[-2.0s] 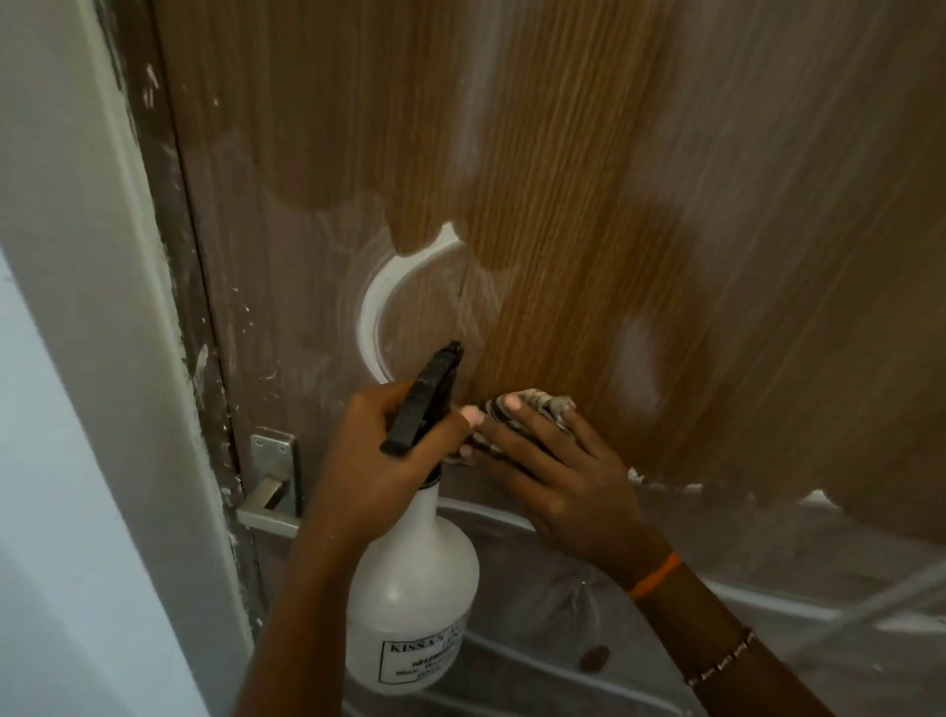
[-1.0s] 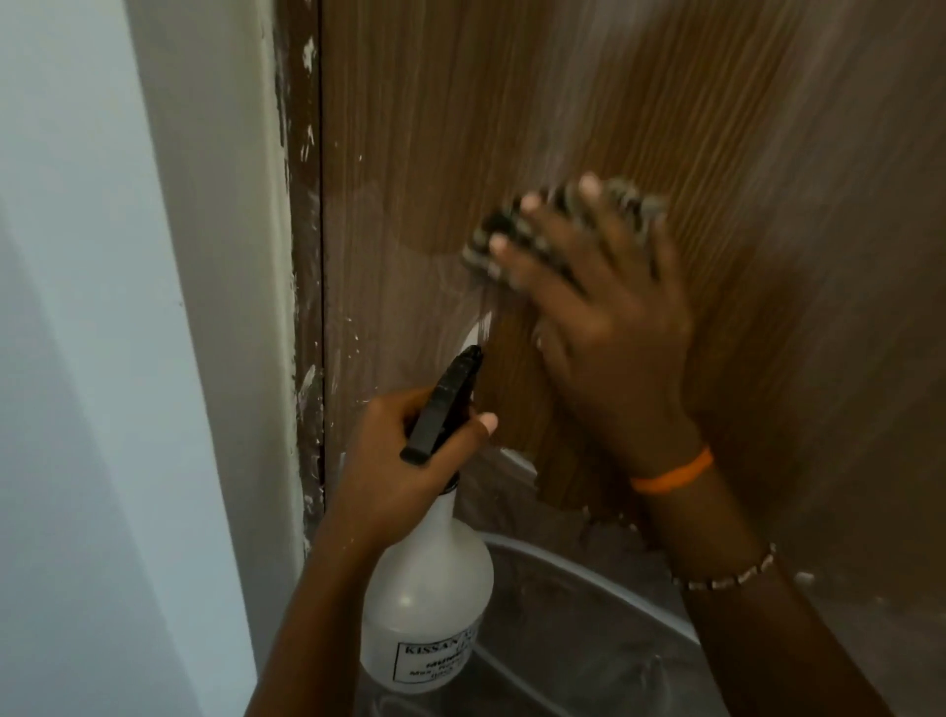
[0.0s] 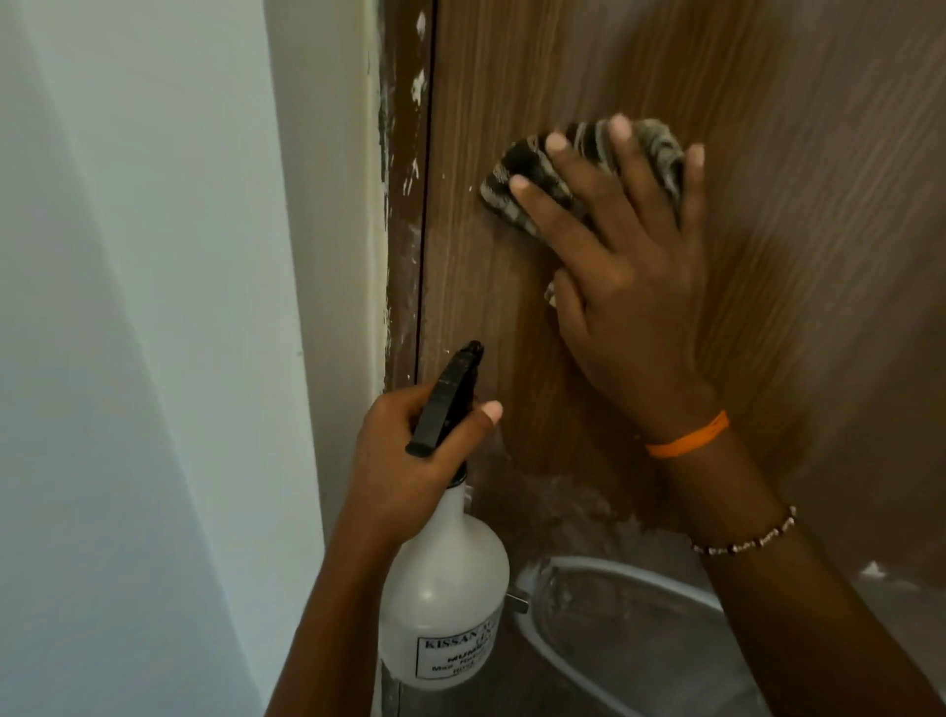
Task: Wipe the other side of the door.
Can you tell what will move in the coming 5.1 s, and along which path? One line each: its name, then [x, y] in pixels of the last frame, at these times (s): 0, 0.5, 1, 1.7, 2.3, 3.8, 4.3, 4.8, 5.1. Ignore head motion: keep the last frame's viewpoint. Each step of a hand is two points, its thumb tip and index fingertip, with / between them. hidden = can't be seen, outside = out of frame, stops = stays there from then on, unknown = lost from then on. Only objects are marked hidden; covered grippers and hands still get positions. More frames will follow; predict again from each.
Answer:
white spray bottle with black trigger: [445, 541] [399, 547] [382, 543] [339, 608] [312, 633] [531, 672] [639, 709] outside outside
striped cleaning cloth: [585, 180] [520, 347] [464, 293] [443, 376] [496, 468] [627, 518] [928, 588] outside outside
left hand: [487, 408]/[481, 424] [452, 409]/[456, 419] [422, 412]/[434, 429] [401, 474]/[400, 494] [379, 495]/[392, 505] [603, 552]/[592, 555] [723, 603]/[694, 608] [871, 640]/[812, 631] outside/[897, 658]
right hand: [576, 226]/[539, 162] [485, 390]/[460, 338] [456, 337]/[429, 288] [439, 408]/[415, 375] [484, 490]/[456, 459] [597, 540]/[586, 508] [867, 595]/[939, 562] [908, 648]/[944, 594] outside

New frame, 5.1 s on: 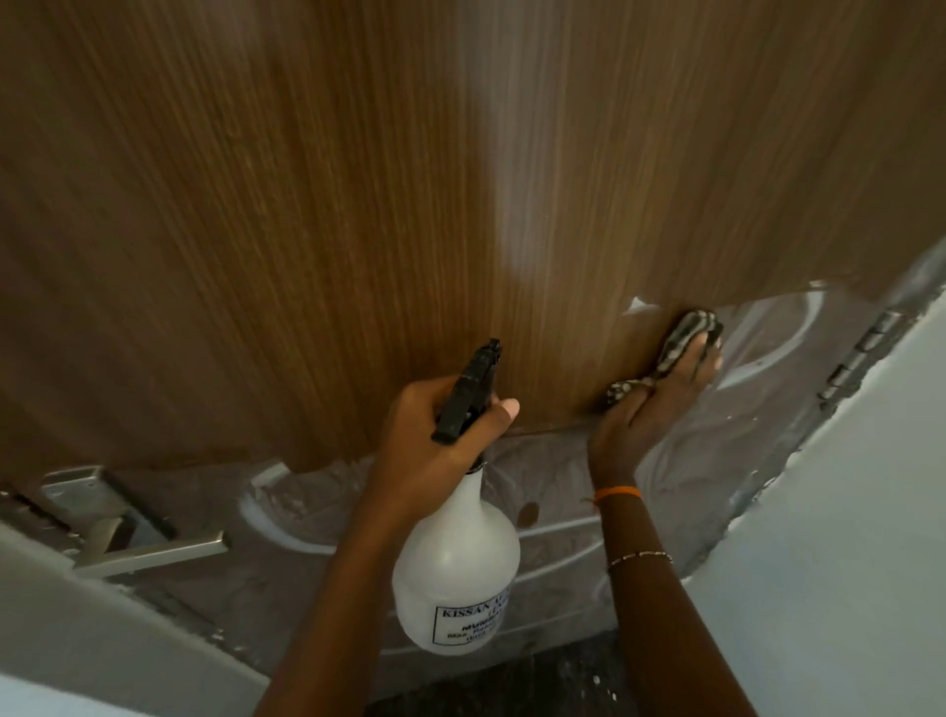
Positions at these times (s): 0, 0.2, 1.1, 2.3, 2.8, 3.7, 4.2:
white spray bottle with black trigger: [458, 520] [480, 501] [618, 475] [666, 452] [725, 464] [803, 471] [819, 478]
striped cleaning cloth: [677, 352] [559, 337] [672, 311] [820, 261] [839, 317] [934, 212] [782, 408]
left hand: [511, 401]/[496, 414] [524, 384]/[515, 392] [670, 363]/[644, 383] [731, 362]/[703, 385] [780, 363]/[729, 390] [836, 382]/[811, 404] [852, 403]/[828, 420]
right hand: [650, 381]/[700, 337] [535, 367]/[548, 316] [640, 338]/[665, 290] [796, 301]/[847, 237] [821, 333]/[885, 304] [907, 240]/outside [737, 424]/[798, 386]

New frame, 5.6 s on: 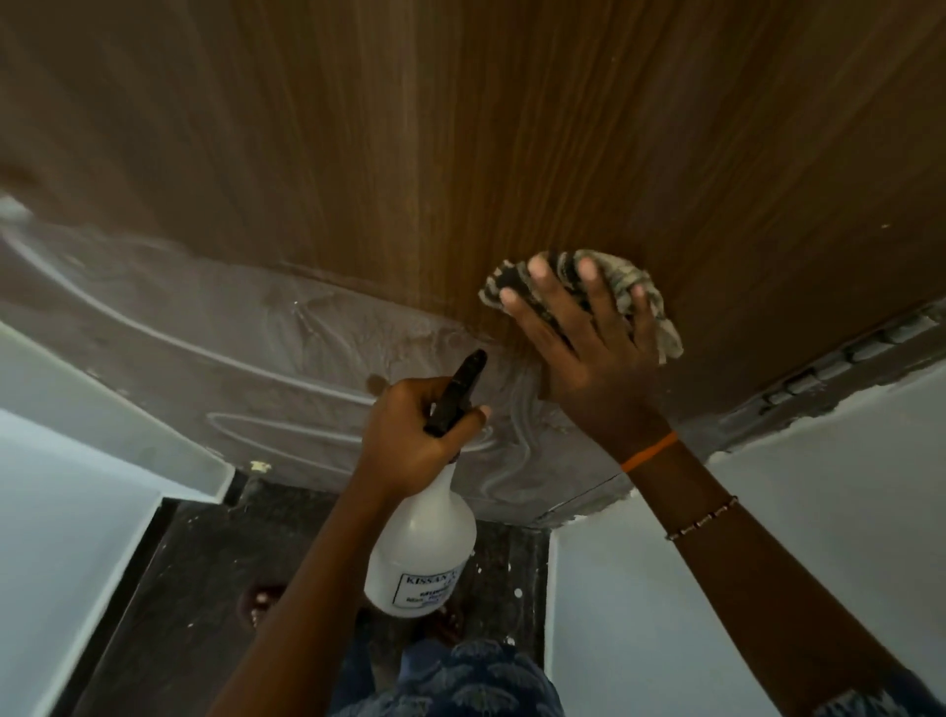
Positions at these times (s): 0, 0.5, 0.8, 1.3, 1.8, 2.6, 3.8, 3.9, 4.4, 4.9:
white spray bottle with black trigger: [427, 506] [366, 518] [326, 501] [240, 490] [179, 481] [78, 479] [9, 447] [6, 446] outside outside
striped cleaning cloth: [582, 296] [510, 309] [445, 277] [385, 289] [356, 367] [277, 351] outside outside [142, 287] outside
left hand: [484, 401]/[456, 431] [422, 416]/[410, 429] [375, 396]/[372, 412] [285, 374]/[291, 399] [213, 372]/[223, 397] [114, 370]/[136, 394] [36, 345]/[64, 375] [35, 343]/[63, 372] outside/[35, 375] outside/[26, 364]
right hand: [538, 324]/[509, 288] [496, 331]/[441, 308] [425, 318]/[379, 280] [369, 325]/[317, 292] [351, 391]/[302, 367] [268, 390]/[211, 359] outside outside [167, 338]/[80, 296] outside

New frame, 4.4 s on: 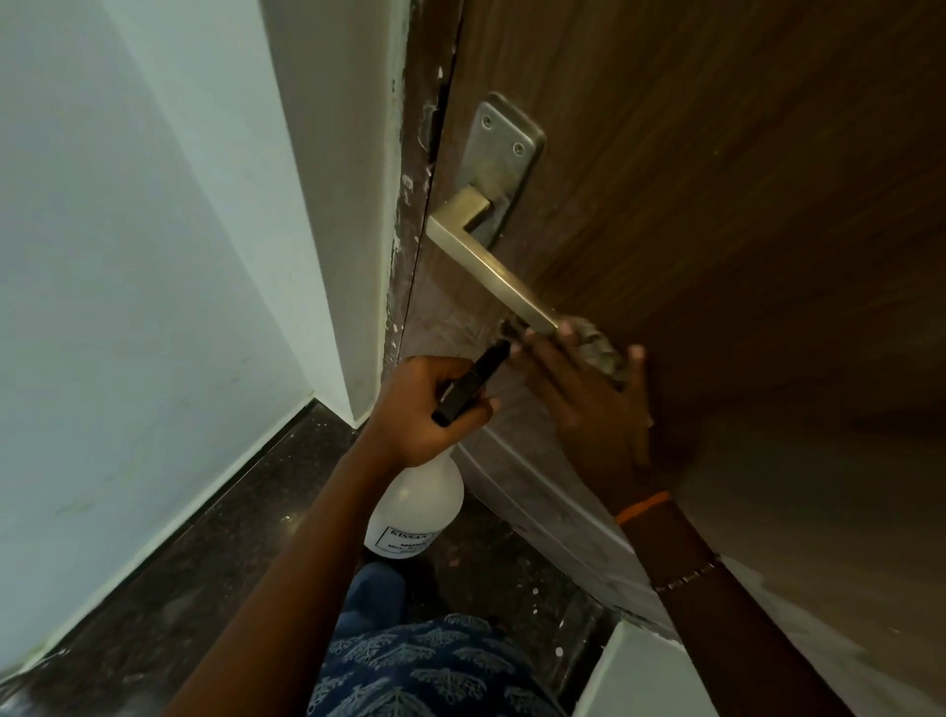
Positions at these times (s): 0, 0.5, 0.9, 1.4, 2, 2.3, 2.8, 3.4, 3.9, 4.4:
white spray bottle with black trigger: [423, 469] [415, 453] [414, 451] [374, 442] [381, 433] [359, 432] [341, 438] [356, 486] [339, 474] [303, 446]
striped cleaning cloth: [576, 346] [608, 222] [491, 313] [592, 249] [582, 46] [531, 44] outside [529, 94] [606, 264] [493, 314]
left hand: [492, 390]/[471, 401] [485, 373]/[466, 384] [487, 373]/[474, 379] [445, 355]/[434, 366] [450, 340]/[444, 350] [418, 335]/[417, 348] [399, 339]/[399, 348] [419, 364]/[412, 372] [409, 362]/[399, 374] [375, 366]/[368, 377]
right hand: [553, 392]/[531, 335] [578, 276]/[555, 213] [484, 375]/[451, 338] [512, 323]/[525, 238] [533, 83]/[517, 61] [454, 126]/[460, 116] [538, 85]/[525, 41] [480, 178]/[450, 121] [549, 306]/[556, 250] [477, 338]/[450, 306]

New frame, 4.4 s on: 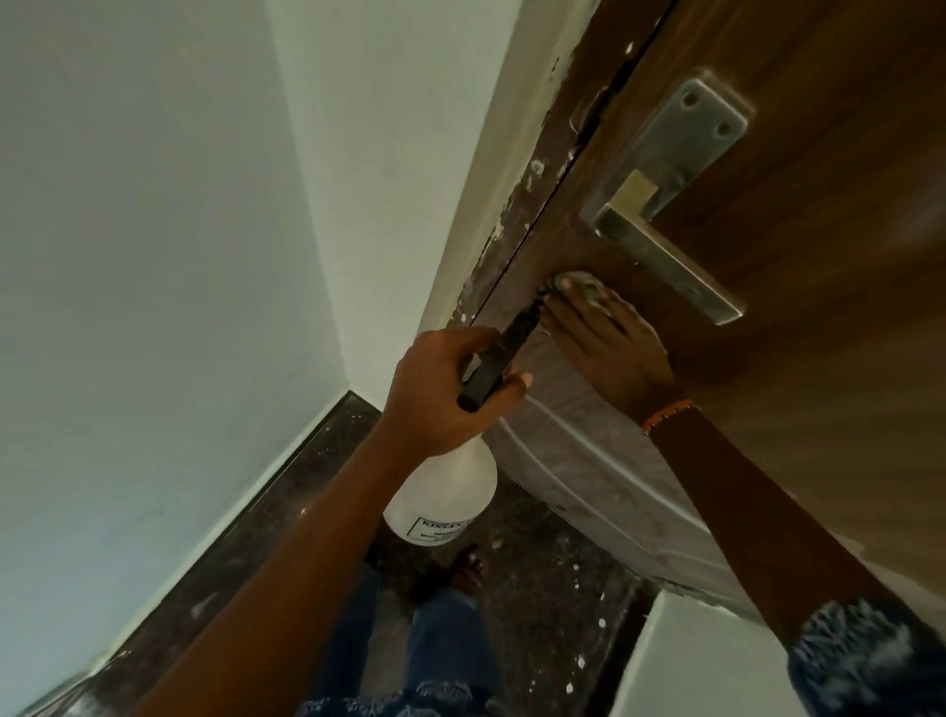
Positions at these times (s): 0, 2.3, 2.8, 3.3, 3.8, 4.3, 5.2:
white spray bottle with black trigger: [451, 446] [369, 458] [417, 457] [450, 493] [504, 485] [540, 472] [581, 495]
striped cleaning cloth: [594, 300] [491, 281] [534, 320] [604, 296] [653, 345] [631, 412] [698, 452]
left hand: [526, 362]/[502, 372] [428, 371]/[419, 388] [480, 394]/[463, 402] [503, 422]/[491, 426] [569, 436]/[541, 437] [606, 432]/[607, 439] [664, 505]/[647, 485]
right hand: [574, 325]/[550, 294] [513, 271]/[522, 256] [514, 339]/[484, 300] [578, 309]/[566, 273] [643, 357]/[629, 329] [604, 413]/[596, 391] [642, 420]/[664, 421]

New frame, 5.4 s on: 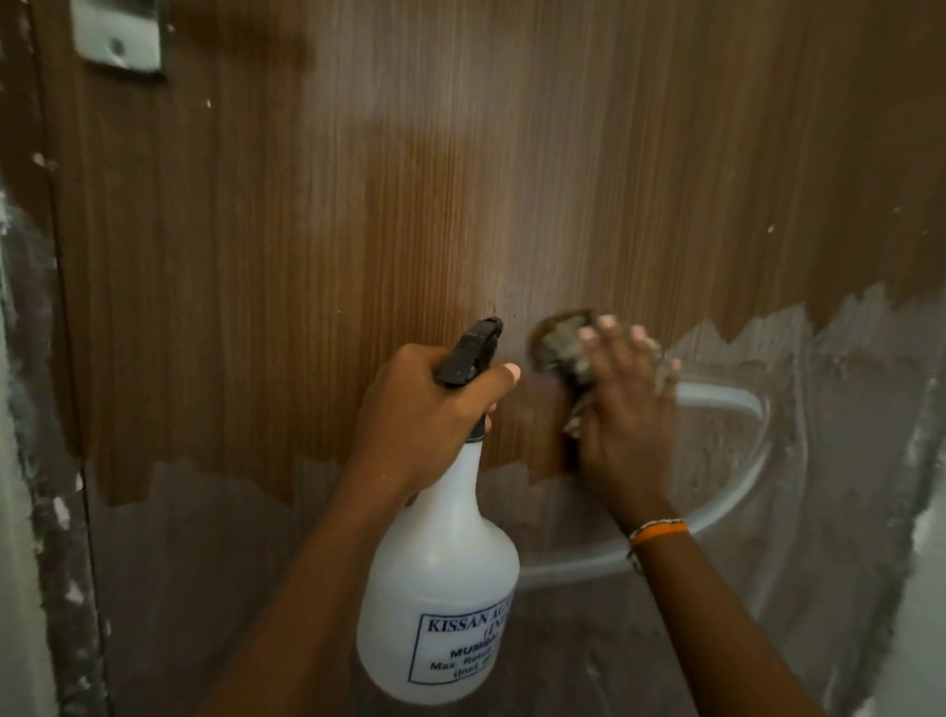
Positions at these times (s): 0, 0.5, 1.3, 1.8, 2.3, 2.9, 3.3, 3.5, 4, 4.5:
white spray bottle with black trigger: [442, 532] [358, 531] [521, 547] [687, 546] [729, 523] [795, 503] [805, 490] [823, 487] [851, 562] [832, 586]
striped cleaning cloth: [588, 355] [437, 297] [566, 365] [837, 383] [720, 322] [921, 300] [794, 222] outside [880, 471] [912, 336]
left hand: [520, 364]/[498, 405] [423, 340]/[415, 381] [578, 371]/[572, 407] [748, 405]/[715, 433] [782, 374]/[722, 411] [842, 383]/[778, 411] [859, 380]/[780, 401] [871, 380]/[810, 405] [901, 464]/[811, 480] [879, 470]/[798, 490]
right hand: [589, 396]/[595, 323] [417, 350]/[391, 290] [501, 426]/[511, 364] [813, 418]/[850, 366] [668, 358]/[685, 302] [888, 318]/[940, 273] [779, 273]/[768, 202] [943, 265]/outside [853, 492]/[890, 450] [886, 363]/[905, 310]

